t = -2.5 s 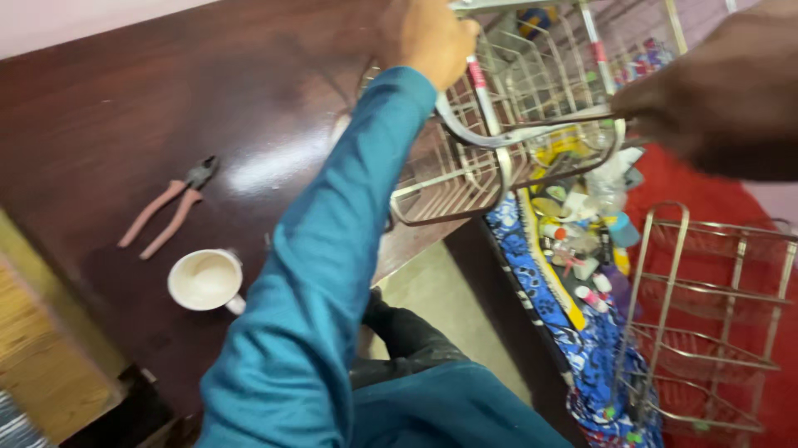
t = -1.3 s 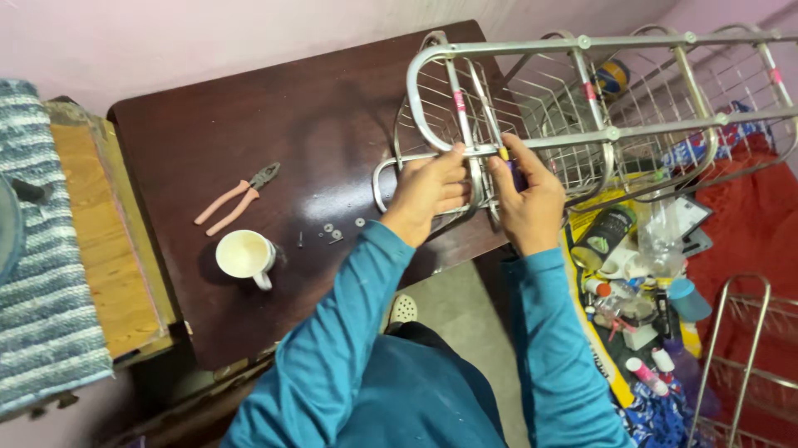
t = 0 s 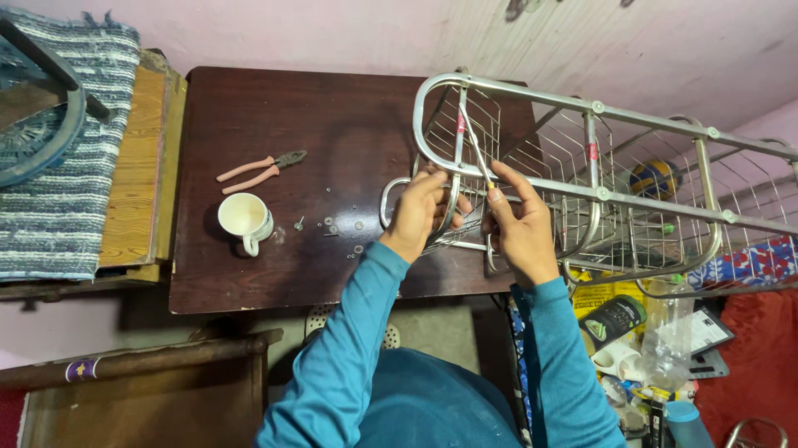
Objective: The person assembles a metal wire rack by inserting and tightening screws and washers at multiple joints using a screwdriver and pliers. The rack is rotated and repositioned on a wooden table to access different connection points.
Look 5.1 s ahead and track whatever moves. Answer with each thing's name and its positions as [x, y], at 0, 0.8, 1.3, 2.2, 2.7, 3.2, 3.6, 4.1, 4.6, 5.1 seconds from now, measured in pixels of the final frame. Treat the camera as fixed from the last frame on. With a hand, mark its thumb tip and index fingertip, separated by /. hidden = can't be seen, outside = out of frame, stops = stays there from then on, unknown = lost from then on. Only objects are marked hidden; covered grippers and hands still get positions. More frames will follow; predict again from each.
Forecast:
metal wire rack with baskets: [596, 187] [585, 191] [582, 190] [559, 209] [560, 202] [543, 199] [539, 202] [516, 184] [508, 177] [515, 187]
purple-handled screwdriver: [486, 178] [623, 155] [564, 144] [512, 145] [511, 149] [508, 146] [505, 149] [458, 116] [418, 107] [417, 103]
left hand: [445, 178]/[452, 179] [449, 167]/[454, 180] [427, 151]/[440, 152] [433, 152]/[418, 135] [398, 148]/[401, 139] [397, 142]/[394, 125] [394, 146]/[396, 141] [395, 138]/[396, 136] [391, 128]/[390, 129] [398, 133]/[404, 146]
right hand: [489, 192]/[492, 165] [633, 179]/[628, 173] [562, 167]/[575, 159] [511, 164]/[529, 156] [510, 169]/[527, 159] [507, 167]/[524, 159] [505, 168]/[524, 160] [444, 126]/[461, 116] [397, 111]/[416, 116] [400, 111]/[423, 116]

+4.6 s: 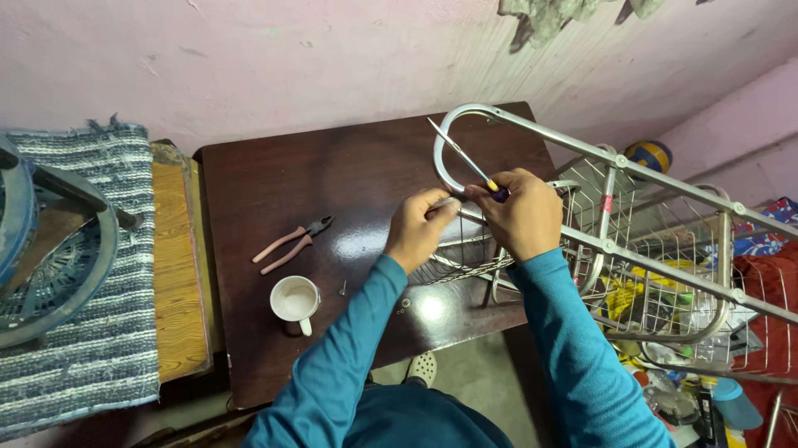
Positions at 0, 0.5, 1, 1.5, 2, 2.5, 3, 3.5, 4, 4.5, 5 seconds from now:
purple-handled screwdriver: [487, 180] [483, 176] [491, 173] [485, 175] [480, 177] [478, 175] [492, 177] [489, 233] [387, 299] [363, 289] [461, 200]
small metal screw: hidden hidden hidden hidden hidden hidden hidden [449, 241] [423, 276] [399, 308] [377, 339]
left hand: [463, 206]/[456, 202] [457, 199]/[462, 208] [458, 199]/[463, 205] [457, 198]/[466, 202] [457, 200]/[467, 201] [455, 198]/[466, 200] [456, 197]/[465, 203] [454, 198]/[461, 205] [363, 246]/[366, 231] [356, 275]/[359, 265] [421, 211]/[416, 189]
right hand: [468, 190]/[485, 188] [470, 189]/[491, 186] [474, 189]/[490, 188] [476, 185]/[501, 183] [473, 189]/[499, 188] [472, 191]/[487, 187] [482, 187]/[488, 181] [458, 247]/[455, 241] [379, 316]/[388, 317] [375, 310]/[376, 290] [503, 243]/[508, 241]

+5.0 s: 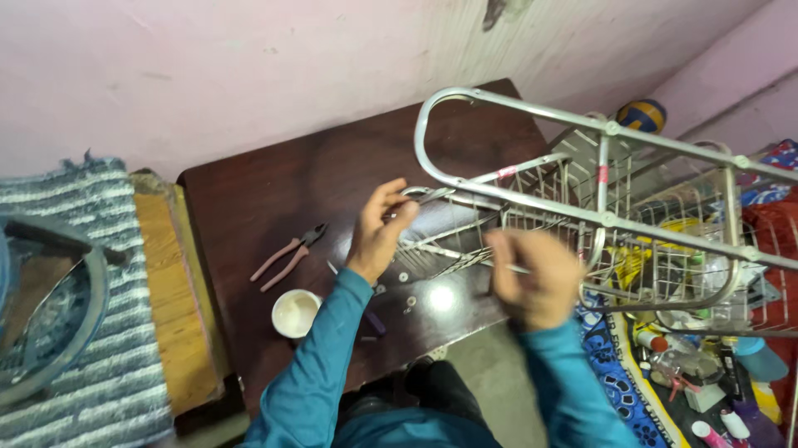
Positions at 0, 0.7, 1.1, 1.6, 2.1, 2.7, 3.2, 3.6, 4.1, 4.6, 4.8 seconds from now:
metal wire rack with baskets: [602, 217] [627, 229] [631, 214] [606, 215] [602, 219] [610, 217] [614, 224] [604, 225] stops
left hand: [410, 210]/[404, 187] [495, 169]/[417, 105] [490, 151]/[435, 124] [449, 151]/[419, 134] [425, 184]/[442, 211] [461, 189]/[468, 204] [393, 177]/[407, 181] [442, 113]/[446, 135] [446, 116]/[448, 128] [468, 111]/[450, 141] [472, 125]/[456, 139]
right hand: [495, 236]/[500, 233] [531, 143]/[565, 129] [502, 120]/[525, 113] [479, 118]/[496, 109] [490, 116]/[512, 124] [471, 142]/[513, 123] [450, 164]/[487, 101] [439, 191]/[476, 128] [438, 191]/[474, 132] [438, 190]/[475, 130] [451, 178]/[471, 129]

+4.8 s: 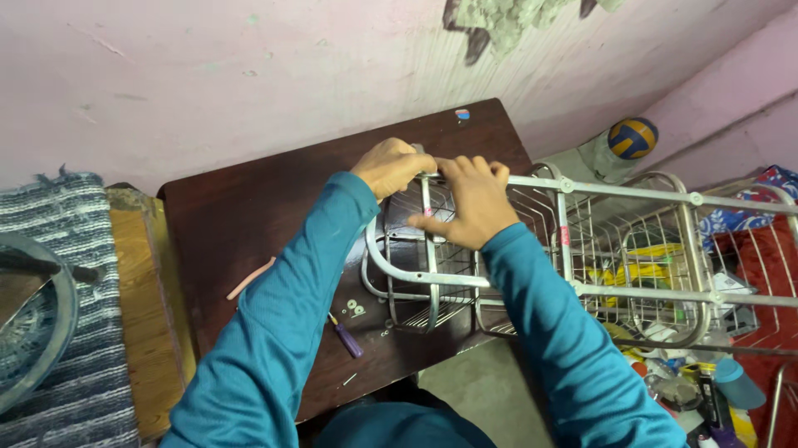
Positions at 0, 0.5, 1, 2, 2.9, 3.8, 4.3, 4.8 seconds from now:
metal wire rack with baskets: [571, 268] [566, 255] [574, 249] [578, 253] [573, 258] stops
small metal screw: [350, 378] [350, 378] hidden hidden [455, 142] [439, 152] stops
left hand: [436, 166]/[422, 177] [432, 168]/[418, 155] [446, 158]/[439, 118] [452, 171]/[449, 124] [445, 190]/[415, 155] [441, 179]/[420, 166] [444, 181]/[424, 165] [439, 177]/[426, 172]
right hand: [414, 223]/[436, 170] [403, 363]/[421, 366] [363, 382]/[361, 376] [342, 360]/[338, 351] [464, 134]/[472, 135] [441, 145]/[448, 142] stops

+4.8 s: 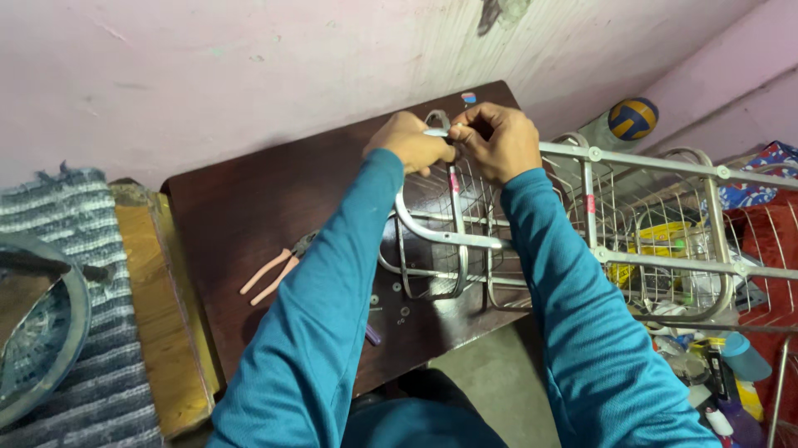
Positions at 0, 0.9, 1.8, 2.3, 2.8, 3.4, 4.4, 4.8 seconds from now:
left hand: [452, 157]/[438, 153] [446, 154]/[439, 150] [436, 141]/[438, 140] [444, 145]/[438, 139] [450, 157]/[430, 152] [444, 152]/[438, 145] [450, 157]/[442, 146] [451, 154]/[441, 144]
right hand: [451, 127]/[461, 123] [449, 108]/[459, 114] [455, 134]/[456, 127] [442, 122]/[463, 126] [467, 117]/[476, 126] [449, 127]/[453, 123] [451, 129]/[456, 124] [456, 128]/[454, 122]

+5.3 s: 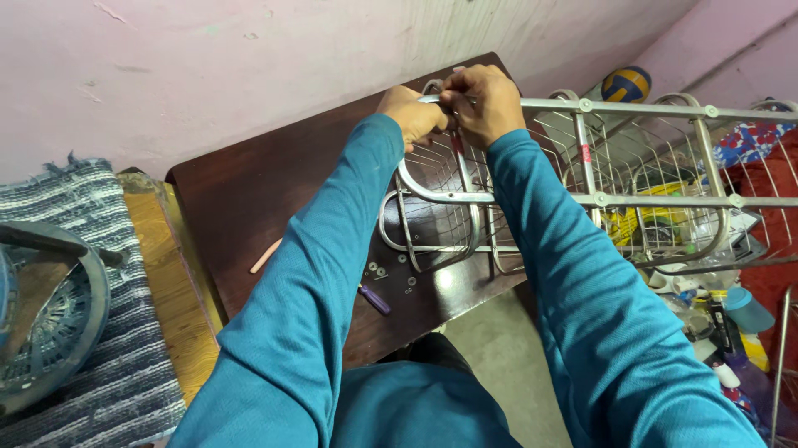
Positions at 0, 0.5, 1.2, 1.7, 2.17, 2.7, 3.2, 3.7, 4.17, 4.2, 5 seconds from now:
left hand: [443, 123]/[438, 118] [436, 123]/[438, 112] [441, 118]/[438, 108] [443, 122]/[442, 114] [436, 119]/[441, 110] [445, 124]/[444, 117] [440, 112]/[441, 113] [383, 139]/[405, 139] [476, 238]/[467, 209] [475, 236]/[466, 209] [450, 211]/[450, 209]
right hand: [444, 93]/[448, 85] [448, 87]/[445, 80] [443, 96]/[443, 88] [454, 83]/[451, 81] [446, 94]/[443, 85] [448, 94]/[446, 92] [480, 122]/[492, 117] [489, 171]/[500, 192] [484, 173]/[495, 196] [485, 173]/[495, 196] [497, 176]/[505, 198]

